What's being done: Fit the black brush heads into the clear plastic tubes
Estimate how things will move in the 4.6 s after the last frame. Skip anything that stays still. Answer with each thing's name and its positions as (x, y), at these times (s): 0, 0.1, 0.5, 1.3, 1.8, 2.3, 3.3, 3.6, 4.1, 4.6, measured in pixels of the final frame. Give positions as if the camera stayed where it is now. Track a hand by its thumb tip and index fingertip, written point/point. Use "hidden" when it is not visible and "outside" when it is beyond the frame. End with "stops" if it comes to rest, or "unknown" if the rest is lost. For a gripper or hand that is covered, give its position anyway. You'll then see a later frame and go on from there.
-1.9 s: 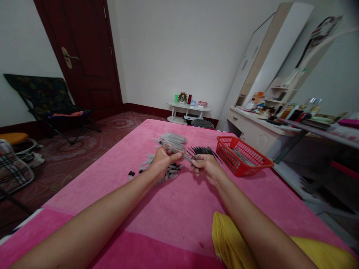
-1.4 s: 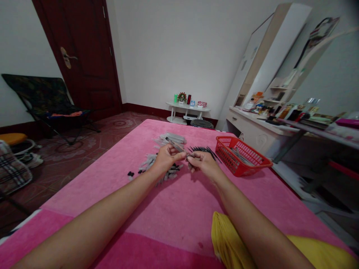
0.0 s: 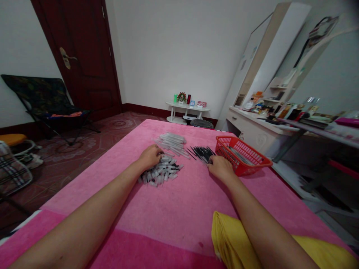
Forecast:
clear plastic tube: hidden hidden (159, 150) (162, 145) (167, 151) (161, 141) (164, 146) (169, 151) (173, 154) (176, 154)
thin black brush insert: hidden hidden (204, 158) (196, 156) (189, 157) hidden hidden hidden hidden hidden
small black end plug: hidden hidden hidden hidden hidden hidden (179, 167) (187, 163) (189, 159) (191, 158)
left hand: (162, 155)/(164, 155) (160, 154)/(164, 154) (154, 156)/(161, 153) (163, 147)/(166, 146) (166, 152)/(171, 151) (163, 144)/(165, 141) (167, 148)/(169, 144) (169, 152)/(173, 149) (172, 155)/(177, 153) (172, 156)/(176, 153)
right hand: (211, 164)/(210, 164) (210, 162)/(210, 162) (206, 161)/(206, 160) (204, 160)/(200, 157) (203, 160)/(199, 158) (187, 165)/(184, 157) (181, 170)/(179, 168) (188, 165)/(186, 162) (191, 161)/(188, 157) (192, 158)/(191, 157)

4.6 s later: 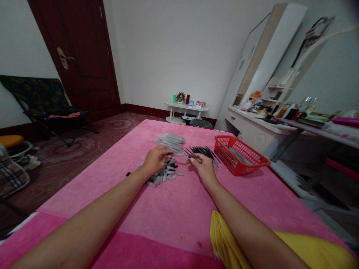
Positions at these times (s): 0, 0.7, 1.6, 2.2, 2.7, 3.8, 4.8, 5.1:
clear plastic tube: (174, 155) (175, 156) (176, 156) (177, 158) (178, 157) (178, 158) (164, 140) (163, 140)
small translucent cap: hidden hidden hidden hidden hidden hidden (178, 171) (185, 162)
left hand: (170, 156)/(175, 154) (171, 157)/(175, 155) (172, 158)/(176, 157) (173, 159)/(177, 157) (173, 158)/(176, 157) (172, 158)/(176, 157) (169, 146)/(167, 142) (173, 146)/(168, 142)
right hand: (190, 158)/(190, 157) (190, 159)/(191, 156) (191, 160)/(189, 158) (190, 160)/(188, 158) (188, 159)/(188, 163) (188, 158)/(188, 164) (180, 174)/(176, 172) (186, 163)/(181, 155)

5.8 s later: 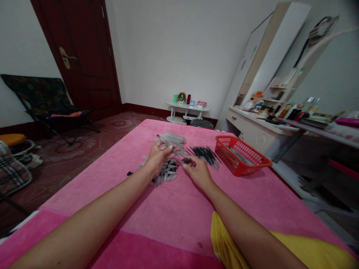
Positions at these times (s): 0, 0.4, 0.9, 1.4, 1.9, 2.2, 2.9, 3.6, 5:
clear plastic tube: (166, 143) (168, 146) (174, 152) (175, 149) (237, 141) hidden hidden hidden hidden
clear plastic tube: hidden hidden hidden hidden hidden hidden (159, 151) (164, 149) (167, 149)
left hand: (175, 147)/(170, 142) (178, 148)/(173, 145) (181, 152)/(177, 150) (185, 155)/(179, 152) (156, 143)/(155, 143) (157, 151)/(160, 147) (157, 155)/(161, 155) (162, 152)/(167, 150) (162, 152)/(167, 149)
right hand: (184, 165)/(182, 162) (186, 163)/(184, 159) (189, 162)/(187, 159) (184, 163)/(185, 164) (237, 144)/(242, 145) (231, 143)/(231, 141) (195, 166)/(189, 164) (190, 166)/(183, 163) (199, 160)/(196, 160)

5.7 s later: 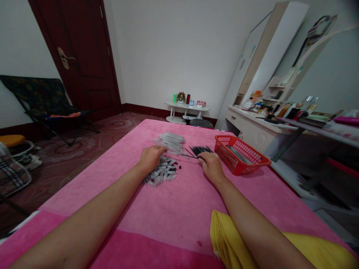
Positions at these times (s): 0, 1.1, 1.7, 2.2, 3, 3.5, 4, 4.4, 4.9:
clear plastic tube: (167, 151) (171, 154) (164, 148) (170, 152) (174, 154) (175, 156) (177, 156) (180, 160) (180, 159)
small black end plug: (180, 167) (180, 167) (180, 166) (186, 160) (186, 159) (185, 159) (187, 158) hidden hidden
left hand: (158, 155)/(166, 151) (162, 157)/(170, 154) (162, 151)/(168, 147) (165, 154)/(170, 151) (165, 157)/(172, 154) (164, 158)/(173, 156) (166, 159)/(174, 157) stops
right hand: (200, 159)/(197, 158) (194, 158)/(192, 158) (182, 167)/(180, 165) (186, 162)/(185, 161) (187, 161)/(186, 159) (188, 161)/(185, 159) (189, 160)/(186, 161) (190, 158)/(189, 167) (189, 161)/(188, 166)

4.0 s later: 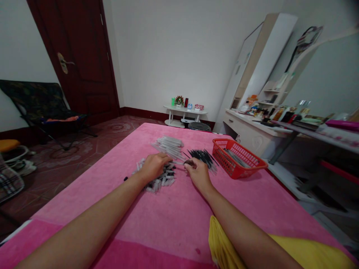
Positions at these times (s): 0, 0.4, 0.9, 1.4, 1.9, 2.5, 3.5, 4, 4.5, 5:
left hand: (164, 164)/(172, 161) (165, 164)/(173, 162) (165, 163)/(173, 162) (167, 163)/(174, 162) (167, 163)/(173, 162) (167, 163)/(173, 162) (167, 163)/(174, 162) (166, 156)/(173, 149) (163, 156)/(165, 147) (169, 162)/(177, 159)

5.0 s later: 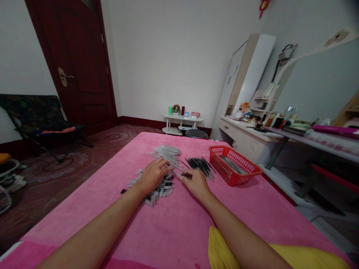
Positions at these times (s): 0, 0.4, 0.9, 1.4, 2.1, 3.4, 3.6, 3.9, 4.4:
clear plastic tube: (172, 170) (162, 163) (159, 160) (157, 155) (162, 160) (168, 167) (170, 168) (174, 166) (229, 159)
small translucent cap: hidden hidden (168, 182) (182, 172) (184, 171) (185, 171) (185, 171) hidden hidden
left hand: (167, 172)/(174, 168) (161, 167)/(165, 163) (161, 163)/(163, 161) (166, 157)/(164, 156) (169, 160)/(167, 160) unknown
right hand: (180, 177)/(180, 178) (174, 183)/(173, 182) (170, 186)/(164, 182) (181, 175)/(180, 173) (185, 170)/(186, 169) (185, 172)/(185, 173) (184, 172)/(183, 173) (186, 167)/(184, 170) (230, 158)/(234, 159)

